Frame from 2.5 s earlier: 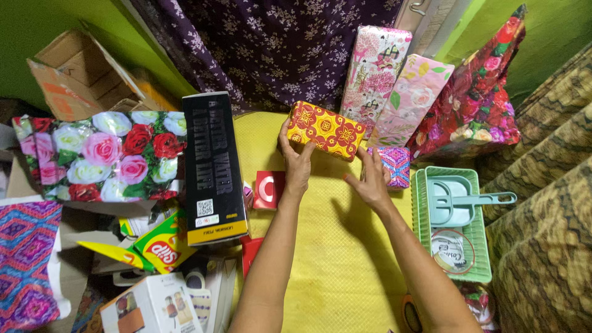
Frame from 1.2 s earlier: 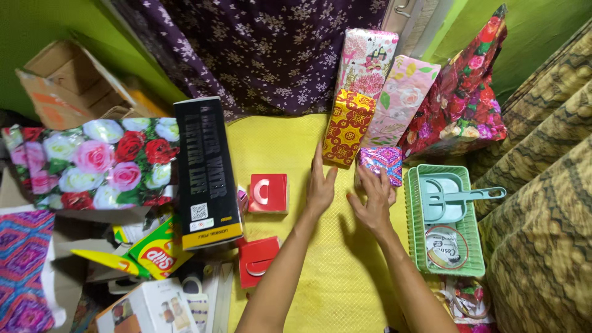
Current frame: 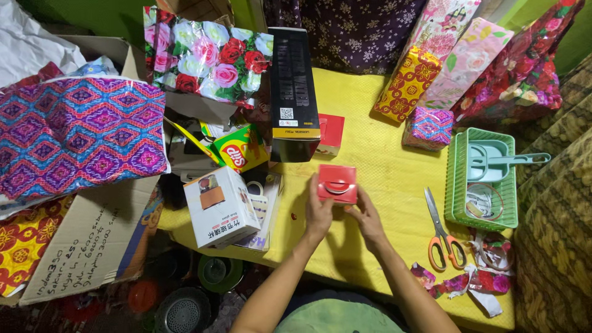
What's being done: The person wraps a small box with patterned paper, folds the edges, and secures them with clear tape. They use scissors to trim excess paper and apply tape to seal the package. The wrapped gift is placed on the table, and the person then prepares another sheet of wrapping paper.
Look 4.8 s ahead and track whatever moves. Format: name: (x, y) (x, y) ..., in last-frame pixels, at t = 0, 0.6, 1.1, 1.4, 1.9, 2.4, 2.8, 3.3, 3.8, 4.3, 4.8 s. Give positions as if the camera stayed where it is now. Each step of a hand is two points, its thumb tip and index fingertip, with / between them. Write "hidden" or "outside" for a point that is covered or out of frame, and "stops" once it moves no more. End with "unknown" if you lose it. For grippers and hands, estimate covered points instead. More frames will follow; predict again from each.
small red box with handle: (337, 185) (340, 192) (282, 223) (282, 223) (282, 223) (325, 202) (344, 193) (360, 185) (325, 174) (302, 175) (302, 176)
purple diamond-patterned wrapping paper sheet: (81, 134) (81, 134) (81, 134) (81, 134) (191, 157) (388, 158) (394, 174) (456, 168) (406, 177) (393, 176) (388, 181)
left hand: (331, 198)/(315, 173) (328, 201)/(319, 177) (176, 205)/(148, 183) (140, 214)/(114, 196) (112, 234)/(124, 216) (348, 191)/(347, 181) (356, 185)/(358, 177) (374, 198)/(340, 160) (317, 198)/(320, 171) (311, 200)/(308, 179) (306, 202)/(313, 187)
right hand: (346, 209)/(353, 185) (358, 197)/(368, 174) (246, 183)/(236, 159) (167, 171)/(151, 143) (288, 198)/(277, 184) (448, 214)/(467, 197) (453, 231)/(475, 217) (478, 240)/(513, 226) (400, 243)/(390, 233) (374, 249)/(366, 235) (360, 236)/(365, 212)

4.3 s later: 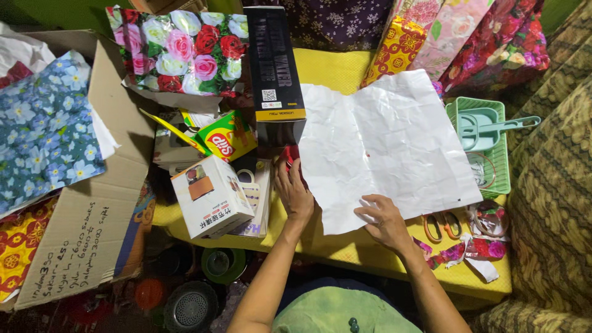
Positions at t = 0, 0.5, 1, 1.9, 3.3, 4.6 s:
purple diamond-patterned wrapping paper sheet: (381, 148) (376, 154) (368, 156) (368, 156) (402, 152) (398, 151)
white product box with orange picture: (212, 196) (212, 196) (212, 196) (306, 175) (376, 142) (381, 150)
left hand: (301, 181)/(296, 159) (296, 183)/(301, 166) (240, 204)/(218, 192) (299, 223)/(269, 175) (368, 146)/(362, 135) (377, 160)/(368, 131)
right hand: (368, 224)/(358, 210) (354, 212)/(357, 188) (290, 194)/(284, 179) (340, 202)/(342, 159) (382, 161)/(382, 141) (445, 153)/(454, 135)

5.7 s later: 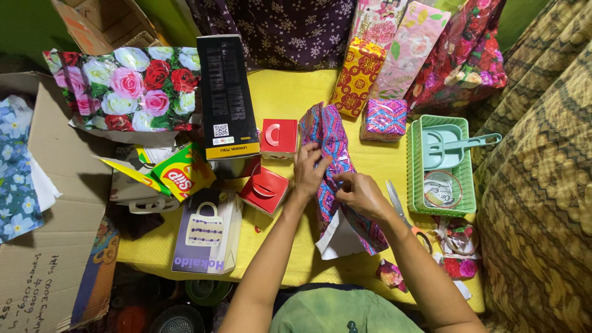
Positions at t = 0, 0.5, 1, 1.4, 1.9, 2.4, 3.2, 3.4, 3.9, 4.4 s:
left hand: (330, 160)/(322, 152) (321, 138)/(314, 139) (331, 180)/(337, 160) (341, 194)/(337, 163) (336, 185)/(337, 162) (335, 183)/(337, 160) (346, 183)/(339, 157) (350, 188)/(343, 160) (333, 201)/(349, 172) (346, 189)/(354, 178)
right hand: (338, 194)/(336, 177) (338, 196)/(332, 179) (336, 197)/(329, 191) (359, 230)/(368, 194) (373, 251)/(364, 221) (352, 255)/(361, 237) (343, 255)/(350, 234) (321, 259)/(334, 231) (326, 257)/(350, 228) (319, 250)/(346, 223)

